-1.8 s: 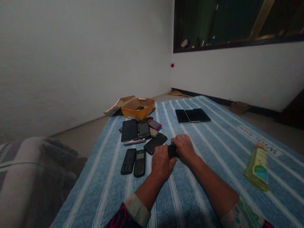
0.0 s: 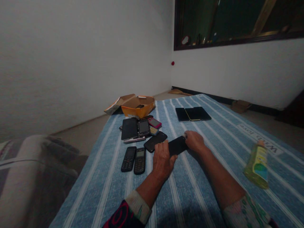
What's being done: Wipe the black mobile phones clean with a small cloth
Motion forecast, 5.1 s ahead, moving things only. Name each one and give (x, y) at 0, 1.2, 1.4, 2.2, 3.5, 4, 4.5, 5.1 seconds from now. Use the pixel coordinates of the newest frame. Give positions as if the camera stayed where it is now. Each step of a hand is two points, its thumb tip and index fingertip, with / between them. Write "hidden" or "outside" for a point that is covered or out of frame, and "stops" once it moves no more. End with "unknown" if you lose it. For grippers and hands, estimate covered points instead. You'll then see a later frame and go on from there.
left hand: (173, 155)/(170, 141) (174, 155)/(170, 148) (173, 154)/(171, 148) (174, 156)/(171, 149) (173, 157)/(171, 150) (174, 157)/(171, 150) (175, 158)/(173, 149) (174, 158)/(170, 142)
right hand: (187, 137)/(185, 138) (181, 142)/(180, 143) (173, 146)/(173, 147) (179, 150)/(176, 148) (177, 154)/(173, 151) (183, 151)/(178, 151) (179, 153)/(172, 154) (179, 151)/(174, 152)

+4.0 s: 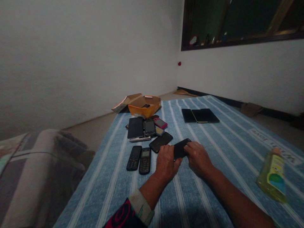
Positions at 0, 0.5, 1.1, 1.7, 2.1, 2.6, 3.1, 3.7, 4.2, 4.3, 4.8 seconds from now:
left hand: (179, 158)/(177, 151) (180, 159)/(178, 150) (179, 159)/(175, 143) (180, 159)/(175, 143) (179, 158)/(175, 144) (175, 161)/(172, 147) stops
right hand: (189, 153)/(183, 152) (184, 155)/(177, 155) (184, 153)/(179, 153) (191, 145)/(187, 145) (182, 150)/(179, 151) (189, 149)/(186, 150) (175, 154)/(172, 155) (175, 149)/(173, 151) (190, 147)/(186, 147) (185, 150)/(182, 151) (184, 156)/(183, 157)

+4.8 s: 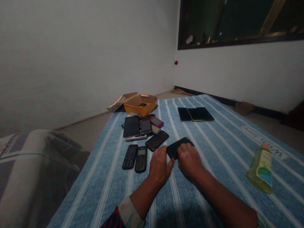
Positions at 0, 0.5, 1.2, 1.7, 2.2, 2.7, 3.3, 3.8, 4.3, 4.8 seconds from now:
right hand: (180, 154)/(178, 155) (191, 147)/(188, 148) (177, 160)/(175, 161) (171, 158)/(170, 162) (168, 154)/(166, 153) (169, 153)/(167, 152) (169, 151)/(168, 151) (169, 148)/(167, 150) (169, 148)/(168, 149) (187, 138)/(183, 139)

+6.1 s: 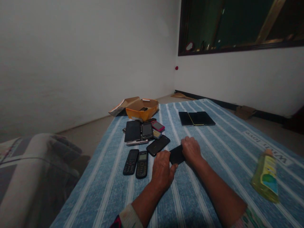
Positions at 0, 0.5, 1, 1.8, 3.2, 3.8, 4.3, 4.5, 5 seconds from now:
small white cloth: hidden (168, 149) (172, 149) (168, 150) (169, 148) (172, 146) (171, 146) (172, 147) (187, 138)
left hand: (174, 164)/(173, 156) (173, 165)/(174, 157) (176, 166)/(174, 158) (174, 163)/(166, 144) (175, 165)/(167, 143) (176, 164)/(172, 152) (174, 165)/(173, 150) (175, 165)/(175, 153) (175, 165)/(176, 154)
right hand: (185, 145)/(182, 145) (171, 150)/(166, 148) (176, 148)/(174, 151) (168, 152)/(166, 154) (171, 148)/(170, 149) (173, 146)/(172, 147) (172, 147)/(168, 147) (174, 147)/(169, 148) (189, 138)/(186, 137)

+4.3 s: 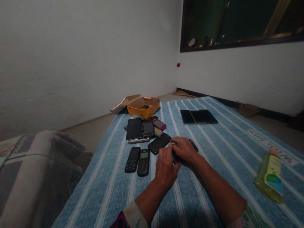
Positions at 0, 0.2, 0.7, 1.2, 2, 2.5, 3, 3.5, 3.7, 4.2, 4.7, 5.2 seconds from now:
small white cloth: (172, 144) (173, 145) (189, 137) (188, 137) (188, 137) (191, 136) (193, 140) (196, 142) (192, 137) (195, 141) (193, 141) (189, 138)
left hand: (176, 163)/(175, 148) (176, 163)/(177, 151) (176, 163)/(177, 152) stops
right hand: (174, 145)/(169, 145) (175, 145)/(171, 146) (190, 137)/(187, 136) (184, 141)/(180, 142) (189, 137)/(184, 136) (192, 137)/(188, 136) (194, 140)/(191, 142) (197, 142)/(194, 144) (193, 136)/(189, 136) (197, 143)/(193, 145) (195, 142)/(191, 142) (191, 138)/(187, 138)

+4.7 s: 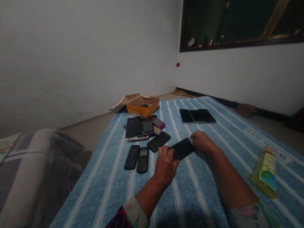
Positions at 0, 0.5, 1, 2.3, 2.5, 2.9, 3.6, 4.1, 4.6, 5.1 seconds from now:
small white cloth: (191, 139) (187, 137) (172, 145) (191, 141) (192, 142) (186, 144) hidden hidden hidden hidden
left hand: (175, 161)/(176, 152) (175, 160)/(176, 152) (175, 160)/(177, 155) (177, 161)/(176, 155) (178, 161)/(176, 155) (179, 161)/(175, 156) (176, 163)/(174, 159) (178, 167)/(177, 164) (181, 165)/(181, 141) (185, 160)/(183, 142)
right hand: (193, 141)/(189, 141) (190, 137)/(185, 137) (174, 144)/(173, 146) (193, 143)/(189, 143) (195, 143)/(190, 141) (189, 146)/(183, 145) (186, 154)/(178, 152) (189, 150)/(181, 148) (188, 148)/(180, 144) (189, 147)/(183, 144)

